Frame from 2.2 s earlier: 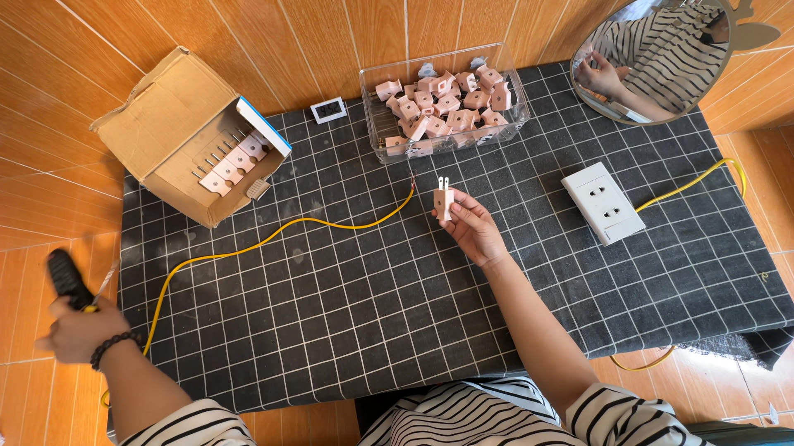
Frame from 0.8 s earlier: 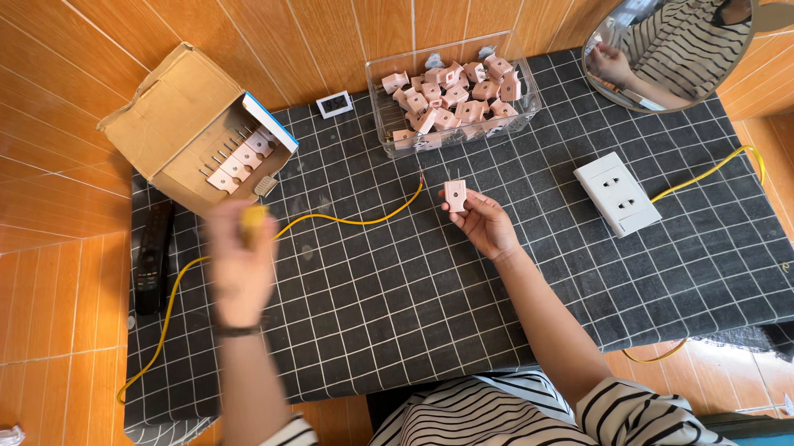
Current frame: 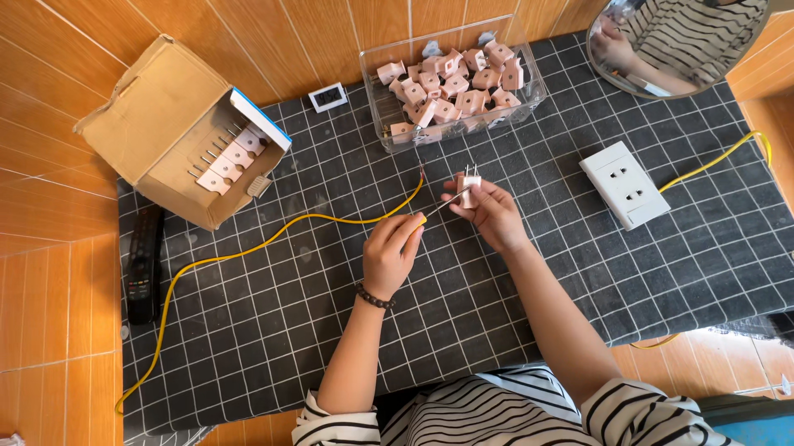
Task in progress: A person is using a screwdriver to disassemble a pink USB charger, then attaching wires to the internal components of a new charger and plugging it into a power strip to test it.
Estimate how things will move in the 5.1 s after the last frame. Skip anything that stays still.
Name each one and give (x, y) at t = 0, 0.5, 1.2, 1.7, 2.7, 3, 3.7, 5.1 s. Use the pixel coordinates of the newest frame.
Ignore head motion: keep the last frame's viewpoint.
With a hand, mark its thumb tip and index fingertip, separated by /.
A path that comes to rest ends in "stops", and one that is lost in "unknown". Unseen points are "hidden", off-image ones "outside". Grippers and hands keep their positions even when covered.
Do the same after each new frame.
left hand: (419, 225)/(422, 214) (414, 225)/(421, 217) (413, 227)/(417, 212) (413, 224)/(417, 213) (403, 217)/(416, 215) (409, 219)/(413, 209) (415, 223)/(410, 202) (413, 220)/(412, 208)
right hand: (471, 185)/(456, 176) (480, 187)/(462, 168) (469, 192)/(469, 178) (473, 189)/(474, 177) (466, 189)/(469, 179) (466, 189)/(467, 179) (464, 188)/(464, 181) (461, 189)/(465, 190)

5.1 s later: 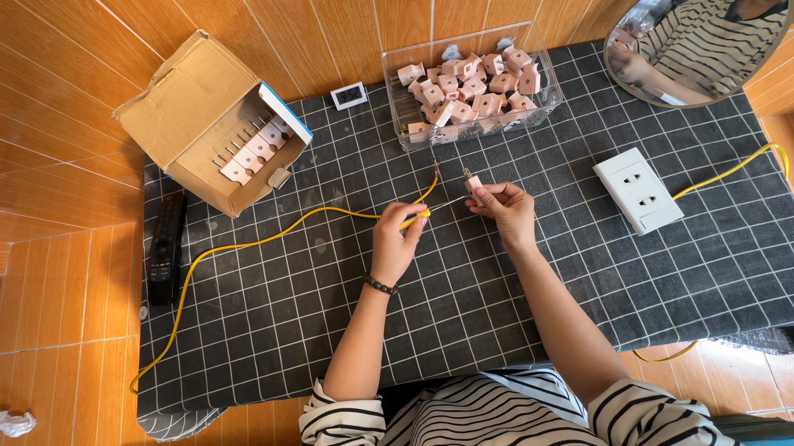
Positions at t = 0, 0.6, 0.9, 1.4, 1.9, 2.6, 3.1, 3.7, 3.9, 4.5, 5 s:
yellow-handled screwdriver: (426, 213) (427, 217) (426, 214) (426, 216) (424, 213) (426, 213) (429, 217) (428, 217) (428, 217) (419, 217) (439, 253)
pink two-prong plug: (474, 186) (473, 186) (471, 186) (472, 186) (472, 185) (483, 185) (495, 185) (493, 185) (493, 179) (469, 194) (446, 221)
left hand: (425, 212)/(425, 201) (423, 209)/(429, 208) (420, 209)/(426, 204) (421, 211)/(425, 206) (428, 216)/(424, 199) (425, 212)/(425, 207) (430, 214)/(427, 207) (429, 214)/(426, 208) (429, 214)/(426, 208) (423, 214)/(422, 195) (451, 240)/(443, 203)
right hand: (474, 184)/(477, 185) (474, 183)/(477, 184) (473, 183)/(476, 185) (474, 184)/(476, 186) (476, 182)/(478, 184) (494, 174)/(484, 175) (482, 190)/(494, 161) (510, 168)/(490, 172) (502, 168)/(496, 165) (476, 187)/(467, 175) (447, 219)/(437, 205)

